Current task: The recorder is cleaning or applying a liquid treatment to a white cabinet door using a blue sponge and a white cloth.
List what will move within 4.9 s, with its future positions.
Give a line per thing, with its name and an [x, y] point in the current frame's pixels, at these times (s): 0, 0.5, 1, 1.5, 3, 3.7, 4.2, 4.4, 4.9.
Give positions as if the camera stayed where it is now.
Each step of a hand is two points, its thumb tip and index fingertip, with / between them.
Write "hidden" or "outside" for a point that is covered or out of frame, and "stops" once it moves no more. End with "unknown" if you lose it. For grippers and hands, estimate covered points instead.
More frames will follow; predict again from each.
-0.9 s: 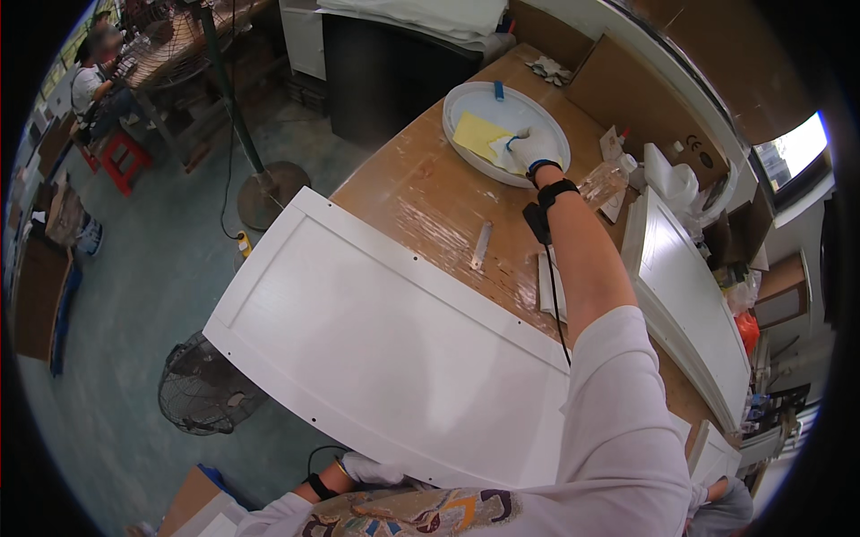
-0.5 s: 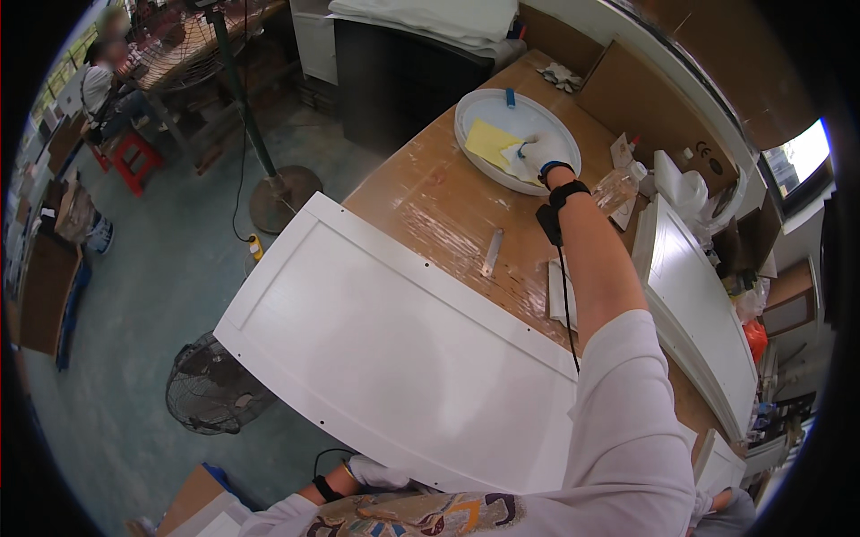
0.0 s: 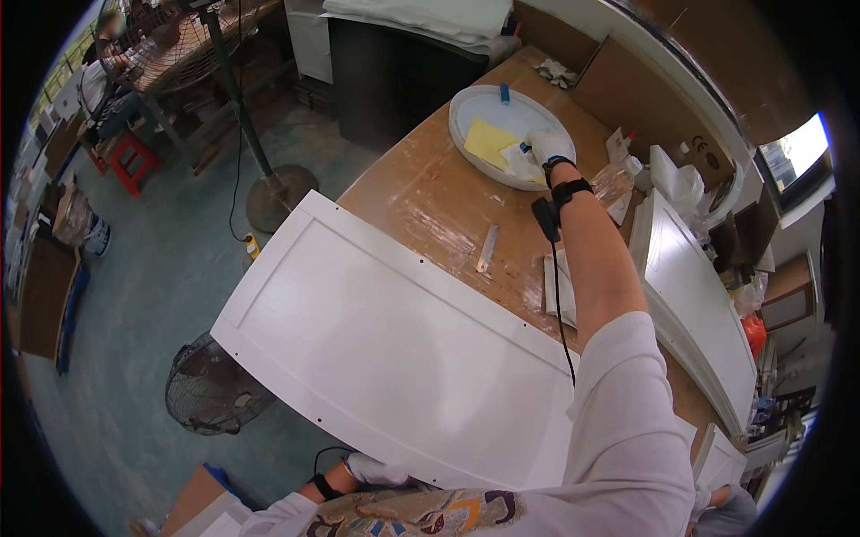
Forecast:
small blue sponge: [524, 146] [514, 157] [514, 157] [387, 174] [320, 206] [251, 310] [244, 324] [247, 320] [249, 315]
left hand: [412, 476]/[429, 465] [407, 475]/[426, 453] [411, 471]/[430, 456] [416, 465]/[444, 460] [424, 464]/[455, 462] stops
right hand: [527, 139]/[530, 144] [517, 153]/[517, 150] [522, 152]/[524, 150] [394, 175]/[391, 161] [324, 208]/[315, 201] [261, 315]/[252, 302] [251, 323]/[242, 315] [255, 324]/[244, 315] [259, 317]/[247, 307]

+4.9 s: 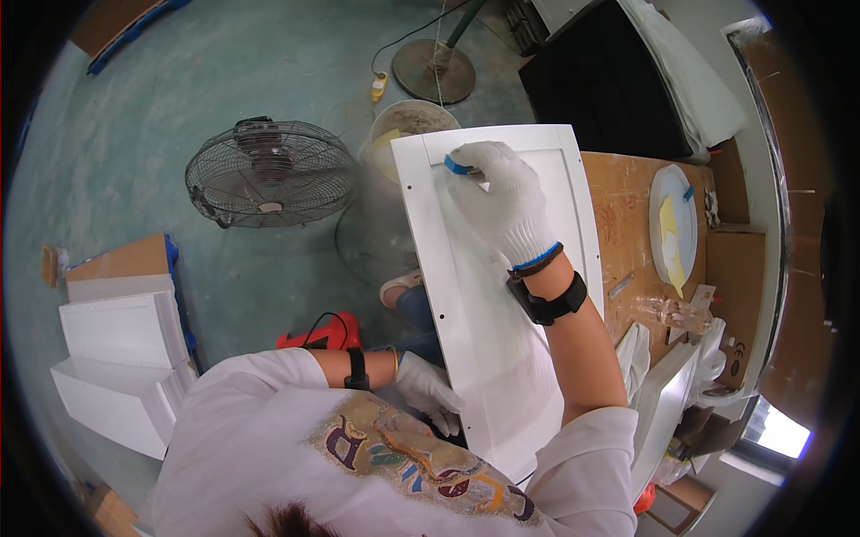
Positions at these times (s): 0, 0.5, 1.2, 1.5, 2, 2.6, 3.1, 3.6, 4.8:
small blue sponge: [457, 165] [486, 156] [491, 157] [497, 158] [487, 161] [564, 149] [573, 143] [580, 154] [445, 379]
left hand: [460, 407]/[475, 417] [460, 405]/[474, 415] [453, 403]/[470, 415] [455, 404]/[471, 416] [452, 404]/[473, 415] [448, 402]/[469, 415] [448, 402]/[470, 415] [450, 402]/[472, 412] [461, 388]/[472, 409]
right hand: [467, 177]/[462, 158] [495, 166]/[492, 153] [505, 164]/[501, 153] [503, 166]/[498, 154] [500, 169]/[497, 160] [567, 155]/[569, 148] [575, 148]/[582, 144] [589, 161]/[586, 150] [457, 395]/[456, 370]

